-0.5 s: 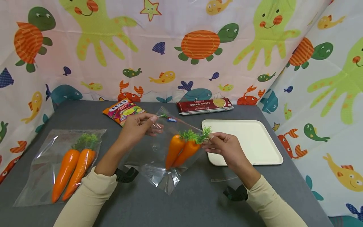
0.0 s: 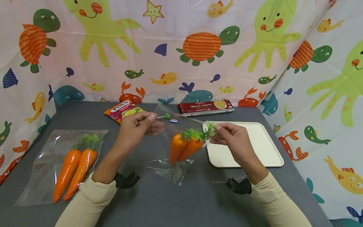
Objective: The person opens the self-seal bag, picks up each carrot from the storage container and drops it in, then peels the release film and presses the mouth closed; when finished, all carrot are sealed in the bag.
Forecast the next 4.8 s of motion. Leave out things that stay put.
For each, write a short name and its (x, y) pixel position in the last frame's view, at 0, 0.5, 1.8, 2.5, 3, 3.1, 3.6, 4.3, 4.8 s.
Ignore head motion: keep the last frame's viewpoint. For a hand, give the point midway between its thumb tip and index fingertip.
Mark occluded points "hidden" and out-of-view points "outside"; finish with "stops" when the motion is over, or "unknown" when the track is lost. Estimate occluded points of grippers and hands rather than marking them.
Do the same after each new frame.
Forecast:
clear self-seal bag with two carrots: (180, 144) (183, 138) (182, 134) (182, 135) (182, 135) (182, 135) (186, 139) (187, 143) (186, 143)
left hand: (159, 117) (157, 117) (153, 114) (157, 114) (158, 115) (158, 115) (165, 117) (177, 120) (178, 122)
right hand: (215, 127) (218, 122) (216, 122) (217, 124) (218, 121) (219, 121) (218, 113) (189, 116) (185, 114)

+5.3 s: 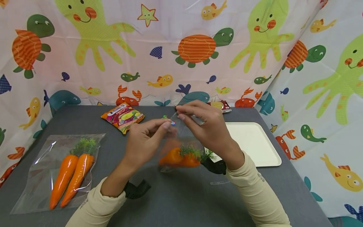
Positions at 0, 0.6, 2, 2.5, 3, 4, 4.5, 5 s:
left hand: (173, 125) (175, 126) (177, 126) (176, 127) (177, 128) (178, 134) (170, 131) (170, 130)
right hand: (179, 115) (181, 114) (185, 118) (188, 121) (190, 120) (195, 122) (202, 116) (185, 123)

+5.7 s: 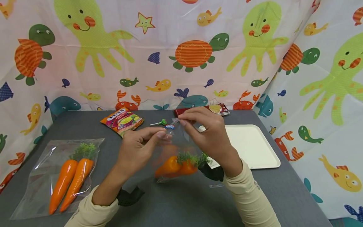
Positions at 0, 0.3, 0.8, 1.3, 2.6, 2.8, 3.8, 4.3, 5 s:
clear self-seal bag with two carrots: (178, 154) (178, 154) (178, 154) (175, 150) (168, 148) (168, 147) (166, 147) (163, 147) (161, 146)
thin clear release film strip: (175, 123) (177, 123) (196, 126) (193, 124) (191, 127) (193, 127) (200, 131) (206, 131) (216, 136)
left hand: (169, 134) (168, 134) (168, 135) (162, 130) (150, 126) (150, 126) (146, 124) (142, 123) (138, 123)
right hand: (181, 122) (183, 122) (195, 114) (198, 114) (198, 126) (198, 128) (211, 131) (221, 132) (234, 138)

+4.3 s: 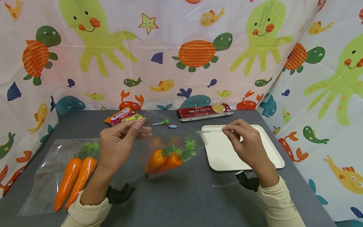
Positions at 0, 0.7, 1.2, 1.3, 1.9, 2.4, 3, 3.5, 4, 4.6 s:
clear self-seal bag with two carrots: (166, 147) (164, 146) (163, 146) (163, 146) (150, 146) (152, 148) (154, 147) (158, 148) (162, 150) (165, 151)
thin clear release film strip: (209, 131) (219, 136) (225, 141) (226, 142) (228, 155) (220, 172) (221, 181) (219, 185) stops
left hand: (146, 123) (142, 123) (140, 123) (140, 123) (130, 119) (132, 120) (136, 120) (143, 121) (146, 121) (150, 124)
right hand: (224, 132) (238, 139) (243, 143) (244, 144) (245, 154) (236, 170) (239, 174) (240, 164) (208, 153) (193, 149)

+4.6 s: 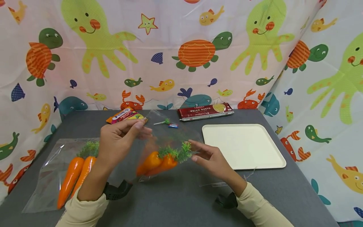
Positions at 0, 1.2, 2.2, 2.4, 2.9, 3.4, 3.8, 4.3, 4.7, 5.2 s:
clear self-seal bag with two carrots: (163, 150) (172, 148) (174, 150) (175, 150) (174, 151) (173, 154) (174, 157) (173, 159) (172, 157) (173, 155)
left hand: (148, 124) (143, 123) (149, 128) (148, 128) (147, 128) (144, 130) (146, 132) (143, 135) stops
right hand: (192, 149) (202, 139) (206, 129) (205, 131) (208, 126) (211, 126) (213, 128) (212, 130) (213, 132) (210, 128)

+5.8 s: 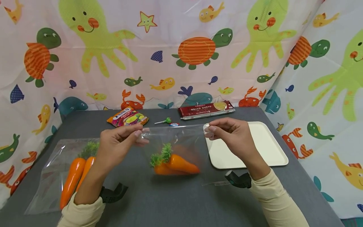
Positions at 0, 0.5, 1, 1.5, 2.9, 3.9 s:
clear self-seal bag with two carrots: (175, 153) (176, 153) (176, 155) (177, 154) (169, 150) (151, 159)
left hand: (145, 131) (146, 132) (150, 128) (157, 131) (154, 131) (139, 132)
right hand: (211, 127) (203, 124) (194, 133) (192, 133) (183, 161) (165, 167)

